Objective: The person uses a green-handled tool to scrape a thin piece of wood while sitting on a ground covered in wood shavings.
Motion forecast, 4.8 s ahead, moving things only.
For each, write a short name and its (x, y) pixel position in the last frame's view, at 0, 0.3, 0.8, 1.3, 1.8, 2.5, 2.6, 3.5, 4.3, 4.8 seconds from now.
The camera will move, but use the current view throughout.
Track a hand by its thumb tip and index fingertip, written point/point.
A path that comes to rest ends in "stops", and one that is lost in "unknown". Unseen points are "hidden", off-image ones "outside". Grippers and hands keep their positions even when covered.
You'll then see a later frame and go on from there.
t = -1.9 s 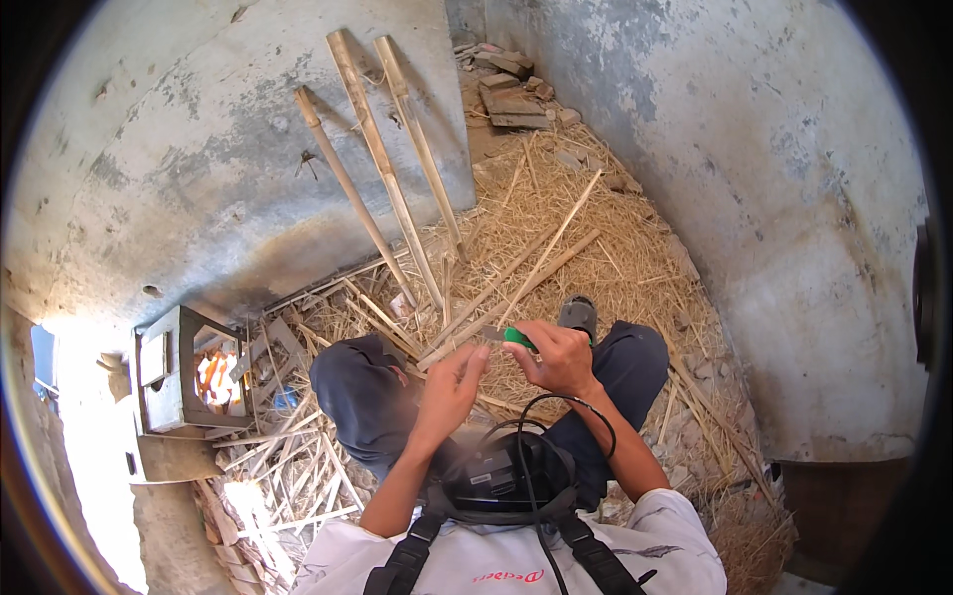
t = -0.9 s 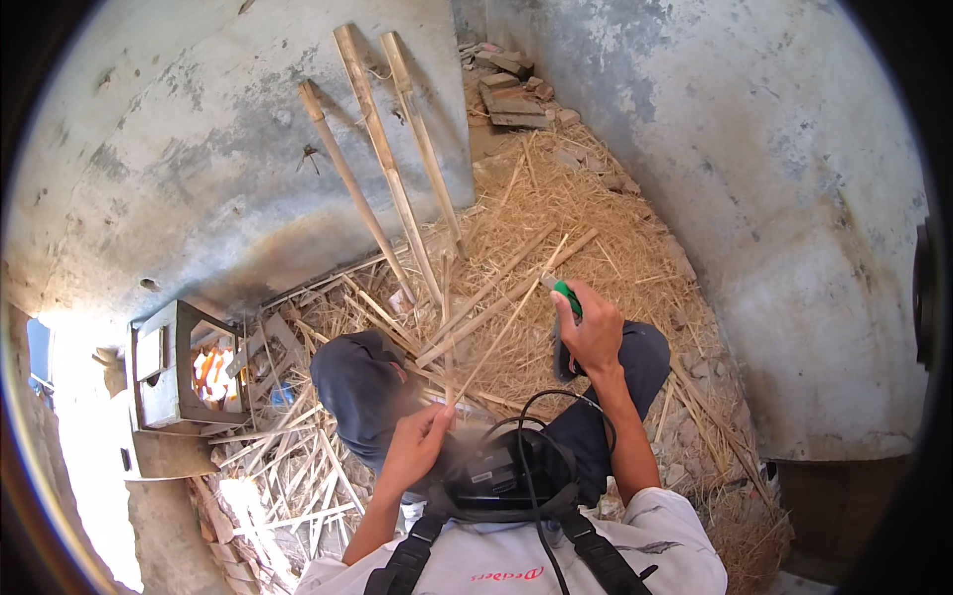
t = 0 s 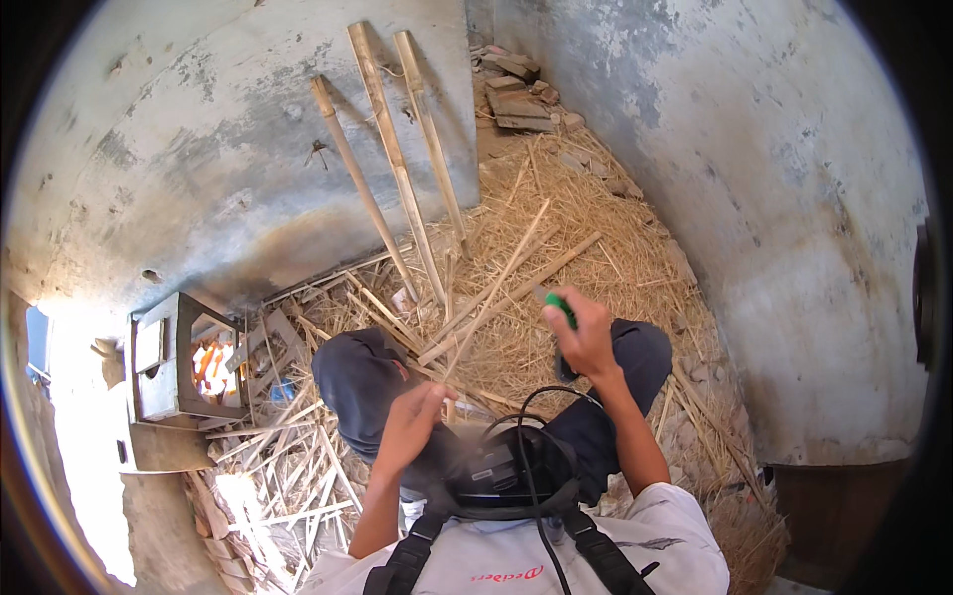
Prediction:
green-handled knife: (555, 302) (613, 269) (606, 264) (599, 269) (622, 269) (508, 335) (503, 338) (512, 321) (554, 284) (524, 320)
thin bamboo strip: (488, 300) (524, 307) (522, 311) (524, 312) (517, 316) (517, 272) (514, 272) (506, 283) (493, 335) (485, 306)
left hand: (440, 391)/(451, 404) (468, 383)/(467, 391) (468, 389)/(465, 392) (468, 386)/(464, 387) (446, 389)/(448, 398) (485, 358)/(489, 358) (485, 357)/(490, 357) (477, 359)/(474, 358) (450, 413)/(447, 419) (464, 367)/(479, 365)
right hand: (549, 303)/(554, 291) (578, 267)/(599, 245) (578, 268)/(590, 255) (579, 269)/(589, 263) (591, 277)/(590, 273) (505, 346)/(509, 328) (501, 351)/(505, 332) (509, 331)/(515, 316) (551, 288)/(553, 281) (520, 327)/(524, 315)

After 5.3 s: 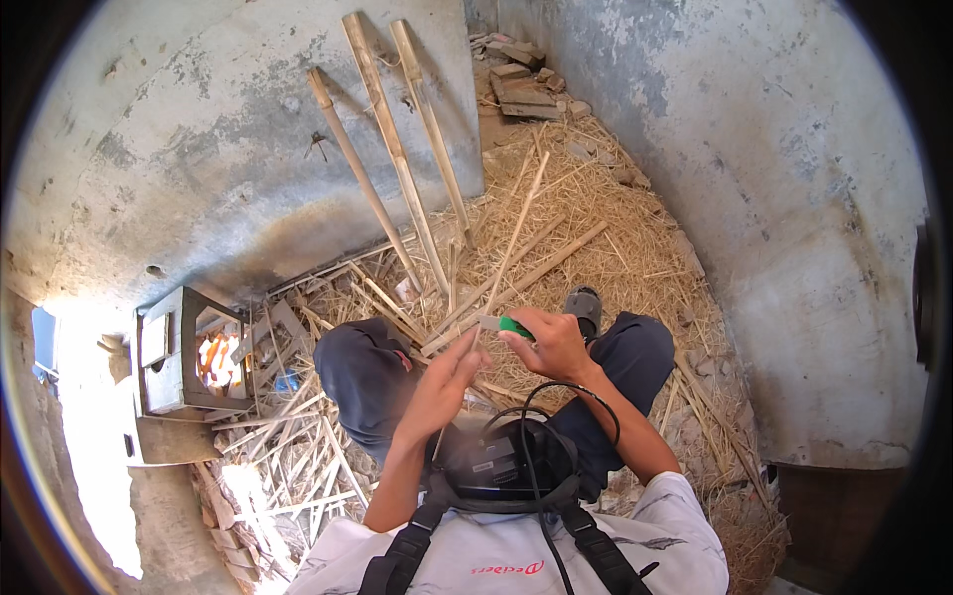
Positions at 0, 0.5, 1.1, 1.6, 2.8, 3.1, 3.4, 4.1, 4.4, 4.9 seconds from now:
green-handled knife: (508, 324) (500, 336) (505, 330) (501, 335) (505, 322) (515, 309) (536, 288) (541, 281) (491, 342) (496, 332)
thin bamboo strip: (493, 292) (492, 284) (491, 282) (496, 277) (497, 284) (493, 297) (489, 318) (462, 311) (486, 288) (494, 277)
left hand: (477, 357)/(481, 328) (484, 346)/(489, 319) (481, 344)/(493, 321) (483, 346)/(495, 325) (471, 354)/(479, 326) (465, 368)/(475, 339) (454, 394)/(466, 370) (446, 382)/(453, 358) (471, 357)/(470, 324) (479, 350)/(478, 319)
right hand: (502, 339)/(509, 321) (495, 350)/(499, 329) (501, 343)/(508, 324) (498, 347)/(504, 328) (501, 331)/(509, 316) (509, 318)/(518, 305) (533, 293)/(539, 283) (533, 291)/(529, 289) (489, 353)/(493, 335) (492, 341)/(499, 323)

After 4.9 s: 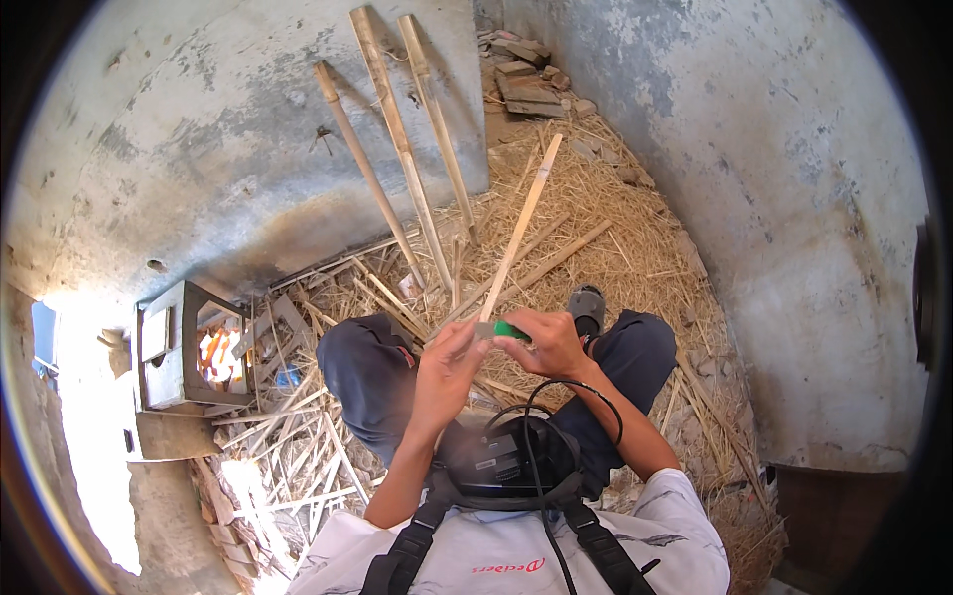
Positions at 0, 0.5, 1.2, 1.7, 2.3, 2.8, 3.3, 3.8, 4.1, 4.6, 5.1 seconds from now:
green-handled knife: (503, 329) (505, 330) (505, 333) (502, 332) (507, 321) (574, 265) (589, 254) (547, 292) (575, 286) (539, 308) (520, 319)
thin bamboo strip: (502, 274) (501, 272) (504, 278) (505, 279) (502, 286) (515, 307) (516, 301) (516, 290) stops
left hand: (486, 346)/(486, 315) (485, 346)/(484, 314) (487, 354)/(489, 333) (489, 351)/(496, 339) (485, 355)/(488, 327) (486, 378)/(490, 349) (486, 361)/(486, 326) (506, 319)/(504, 288) (498, 328)/(498, 299) (495, 338)/(505, 333) (493, 337)/(500, 329)
right hand: (499, 338)/(506, 320) (497, 345)/(505, 326) (499, 345)/(507, 327) (496, 347)/(504, 329) (504, 329)/(513, 314) (562, 270)/(567, 265) (572, 261)/(577, 256) (537, 298)/(546, 286) (556, 291)/(563, 283) (526, 317)/(536, 301) (510, 329)/(522, 312)

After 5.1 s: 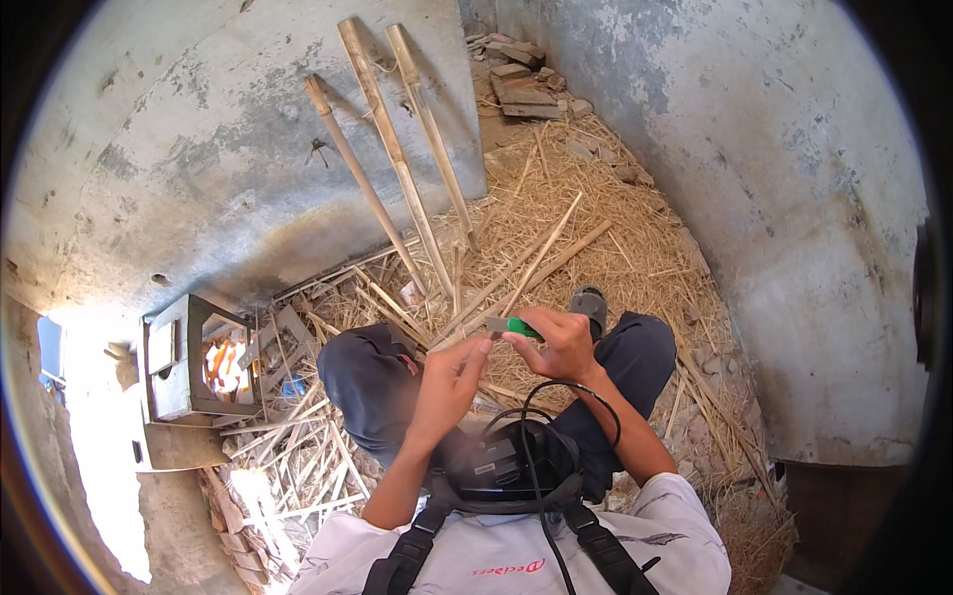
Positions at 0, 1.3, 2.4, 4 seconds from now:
green-handled knife: (515, 326) (540, 305) (638, 261) (633, 248)
thin bamboo strip: (514, 299) (502, 318) (475, 334) (476, 368)
left hand: (488, 345)/(496, 336) (475, 361)/(489, 358) (462, 371)/(457, 371) (459, 397)/(464, 416)
right hand: (505, 336)/(517, 319) (529, 313)/(537, 297) (609, 253)/(614, 256) (608, 246)/(609, 246)

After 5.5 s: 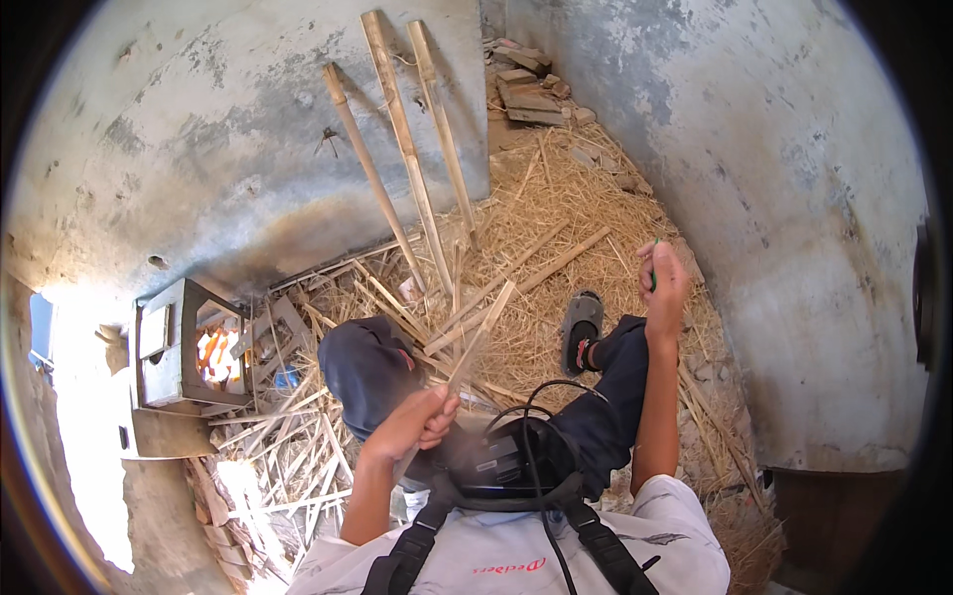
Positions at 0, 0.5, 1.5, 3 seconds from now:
green-handled knife: (654, 262) (601, 302) (648, 458) (670, 327)
thin bamboo strip: (460, 370) (514, 349) (667, 420) hidden
left hand: (445, 385)/(446, 414) (480, 384)/(478, 373) (379, 334)/(362, 319) (511, 298)/(519, 292)
right hand: (655, 248)/(641, 256) (578, 307)/(579, 301) (674, 442)/(670, 438) (655, 341)/(672, 300)

